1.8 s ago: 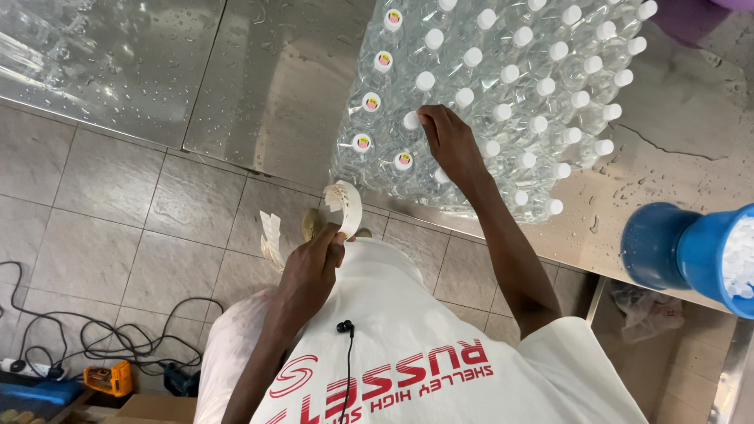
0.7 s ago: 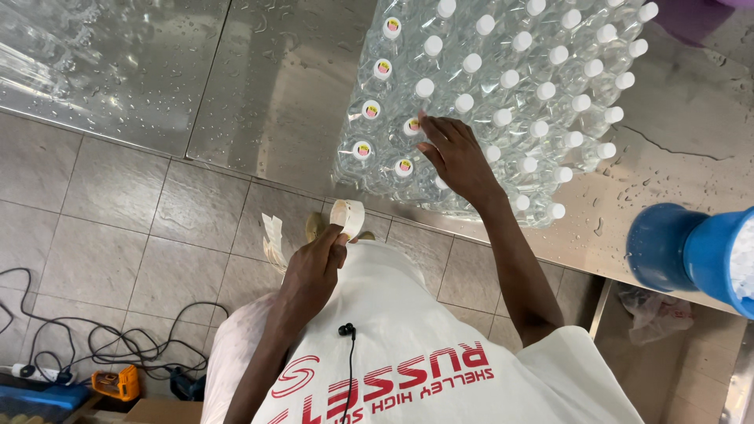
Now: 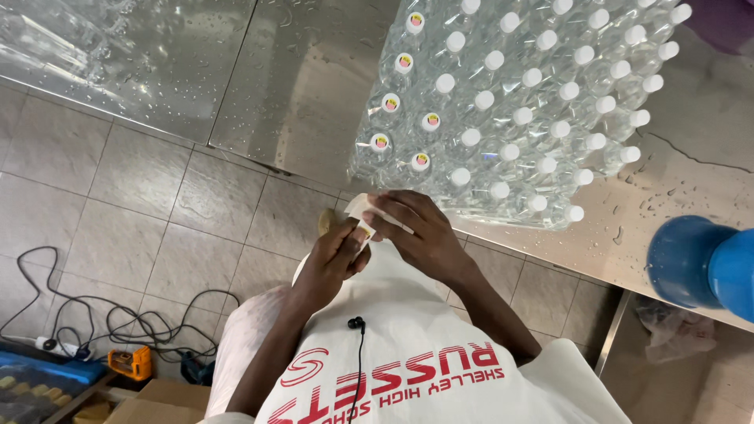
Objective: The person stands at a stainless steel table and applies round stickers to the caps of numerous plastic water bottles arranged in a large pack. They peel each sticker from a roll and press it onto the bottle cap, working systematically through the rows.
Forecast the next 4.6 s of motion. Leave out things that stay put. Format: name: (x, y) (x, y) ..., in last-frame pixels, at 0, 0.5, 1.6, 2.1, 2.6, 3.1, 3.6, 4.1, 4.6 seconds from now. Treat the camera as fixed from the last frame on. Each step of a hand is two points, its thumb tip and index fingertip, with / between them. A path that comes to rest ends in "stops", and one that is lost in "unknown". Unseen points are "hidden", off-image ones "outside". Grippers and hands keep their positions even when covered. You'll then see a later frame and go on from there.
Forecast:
white sticker backing strip: (360, 214) (373, 212) (348, 204) (372, 209) (346, 214) (362, 209) (362, 215) (358, 210) (368, 207)
round pink and yellow sticker: hidden (379, 220) (383, 225) (454, 145) (456, 78) (451, 80) stops
left hand: (360, 233)/(371, 245) (364, 230)/(383, 228) (372, 235)/(378, 239) (357, 235)/(361, 244) (339, 237)/(351, 231) (348, 236)/(353, 247) (349, 236)/(352, 249) (348, 234)/(351, 247) (354, 230)/(352, 249)
right hand: (373, 225)/(365, 219) (407, 222)/(398, 215) (391, 229)/(387, 222) (454, 144)/(455, 141) (457, 81)/(458, 76) (454, 86)/(454, 82) (452, 86)/(450, 83) (443, 96)/(443, 75) (456, 110)/(453, 105)

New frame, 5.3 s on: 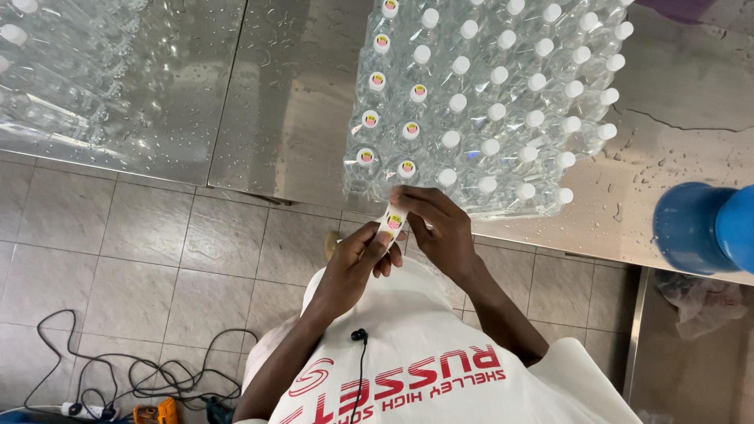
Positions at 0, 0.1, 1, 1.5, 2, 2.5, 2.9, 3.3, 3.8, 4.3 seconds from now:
white sticker backing strip: (392, 224) (386, 219) (327, 236) (338, 224) (333, 210) (348, 209) (343, 197) (344, 200) (337, 195) (329, 197)
round pink and yellow sticker: (395, 220) (392, 222) (358, 245) (350, 238) (431, 36) (425, 42) (424, 43) (423, 45) stops
left hand: (385, 237)/(401, 240) (381, 237)/(397, 240) (362, 254)/(362, 264) (341, 255)/(344, 271) (323, 237)/(344, 248) (341, 228)/(361, 238) (338, 224)/(358, 232) (338, 219)/(356, 230) (331, 220)/(352, 233) (321, 222)/(342, 228)
right hand: (404, 207)/(392, 199) (408, 216)/(394, 208) (370, 253)/(364, 241) (359, 241)/(354, 239) (436, 39)/(435, 39) (429, 45)/(429, 43) (429, 48)/(429, 45) (428, 51)/(425, 49) (430, 62)/(419, 48) (442, 69)/(428, 51)

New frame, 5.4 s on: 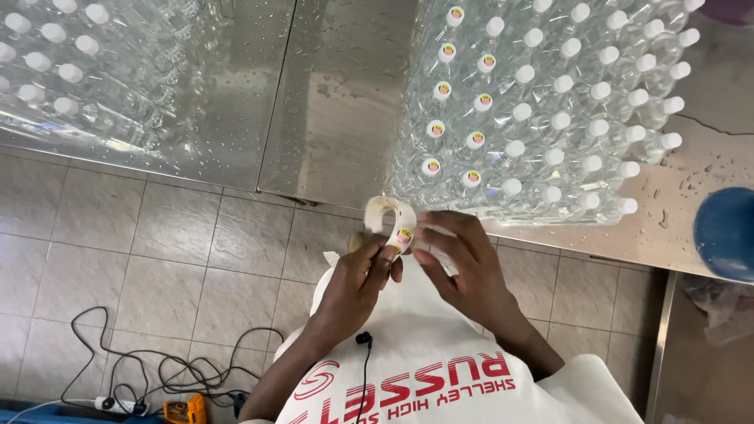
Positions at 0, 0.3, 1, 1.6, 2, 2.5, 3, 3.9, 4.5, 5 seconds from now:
white sticker backing strip: (397, 223) (375, 224) (401, 221) (425, 214) (448, 216) (425, 222) (438, 210) (433, 209) (423, 220) (425, 235)
round pink and yellow sticker: (404, 236) (400, 248) (425, 240) (457, 225) (504, 85) (500, 18) (496, 23) stops
left hand: (390, 252)/(405, 254) (395, 257)/(406, 257) (420, 251)/(423, 259) (448, 239)/(449, 248) (436, 242)/(447, 253) (429, 242)/(441, 255) (433, 236)/(443, 253) (429, 236)/(430, 260) (424, 233)/(425, 254) (413, 244)/(431, 255)
right hand: (418, 251)/(416, 230) (405, 257)/(405, 244) (435, 245)/(427, 239) (470, 226)/(459, 219) (509, 83)/(504, 83) (501, 21)/(503, 19) (499, 27)/(499, 25) (499, 40)/(491, 21) (437, 223)/(423, 210) (443, 230)/(433, 210)

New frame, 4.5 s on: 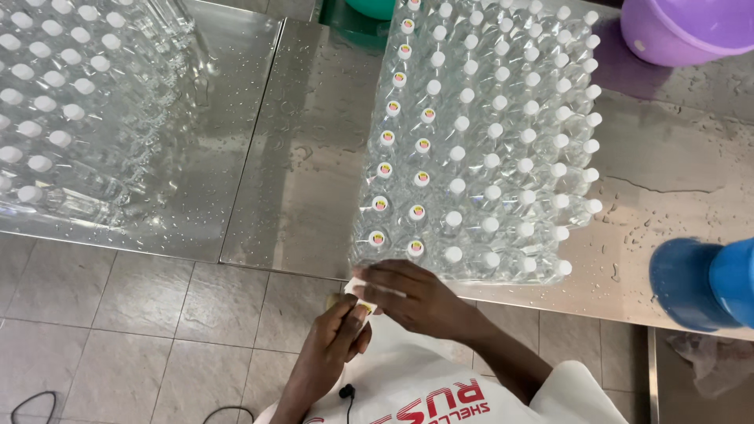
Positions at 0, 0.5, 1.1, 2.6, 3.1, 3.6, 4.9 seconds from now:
white sticker backing strip: (360, 297) (362, 312) (334, 306) (392, 294) (397, 283) (392, 291) (364, 275)
round pink and yellow sticker: hidden (366, 306) (361, 321) (436, 82) (434, 84) stops
round pink and yellow sticker: hidden (359, 319) hidden (390, 321) (394, 313) (392, 315) (364, 282)
left hand: (364, 309)/(366, 329) (351, 321)/(371, 330) (357, 330)/(358, 338) (384, 317)/(401, 340) (388, 311)/(404, 332) (386, 313)/(402, 333) (362, 282)/(365, 304)
right hand: (374, 299)/(355, 290) (379, 306)/(365, 290) (366, 327)/(364, 315) (440, 78)/(438, 79) (438, 82)/(436, 85) (438, 86)/(434, 90) (384, 271)/(370, 256)

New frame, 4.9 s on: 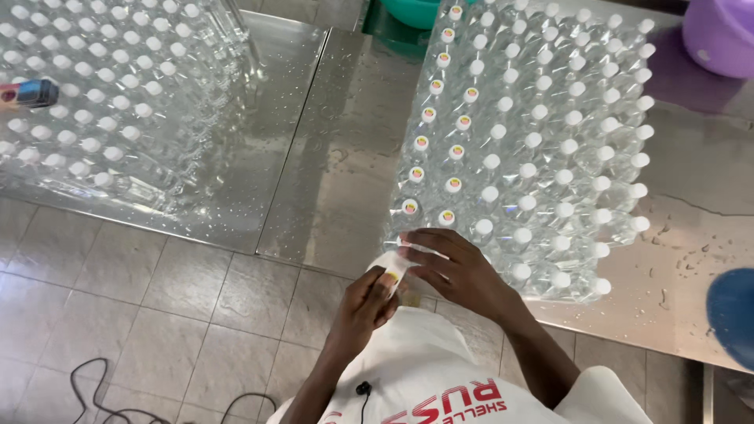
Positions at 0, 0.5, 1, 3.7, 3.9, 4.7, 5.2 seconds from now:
white sticker backing strip: (392, 270) (405, 286) (390, 289) (394, 304) (394, 304) (392, 283) (403, 288)
round pink and yellow sticker: (391, 277) (411, 279) (413, 299) (478, 64) stops
round pink and yellow sticker: hidden (401, 292) hidden (386, 328) (386, 325) (392, 285) (409, 282)
left hand: (390, 277)/(391, 298) (396, 296)/(411, 306) (404, 306)/(399, 322) (385, 324)/(399, 344) (383, 325)/(397, 343) (391, 287)/(396, 307) (394, 297)/(416, 310)
right hand: (412, 268)/(400, 252) (414, 289)/(414, 264) (419, 310)/(418, 295) (479, 63)/(474, 64) (484, 71)/(473, 62) (408, 283)/(394, 255) (423, 286)/(409, 252)

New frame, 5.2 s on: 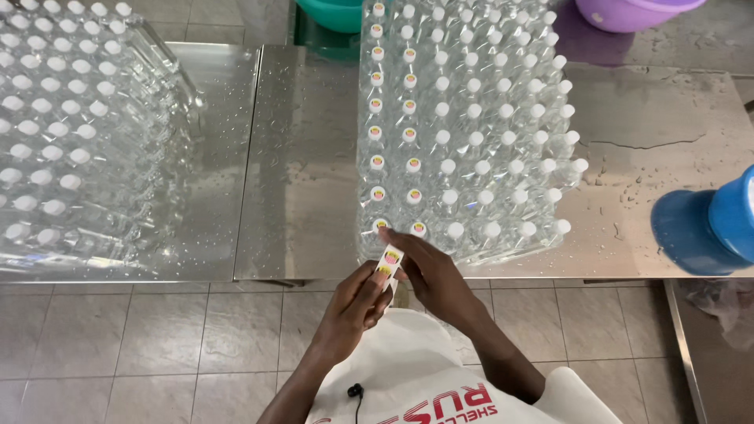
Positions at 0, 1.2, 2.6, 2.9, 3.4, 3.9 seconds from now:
white sticker backing strip: (389, 264) (395, 256) hidden (426, 262) (422, 263) (412, 265)
round pink and yellow sticker: (392, 257) (419, 257) (406, 25) stops
left hand: (382, 272)/(405, 281) (415, 271)/(422, 278) unknown
right hand: (407, 258)/(385, 229) (427, 253)/(418, 253) (406, 19)/(404, 27) (405, 26)/(402, 29) (406, 31)/(402, 32) (418, 45)/(415, 42)

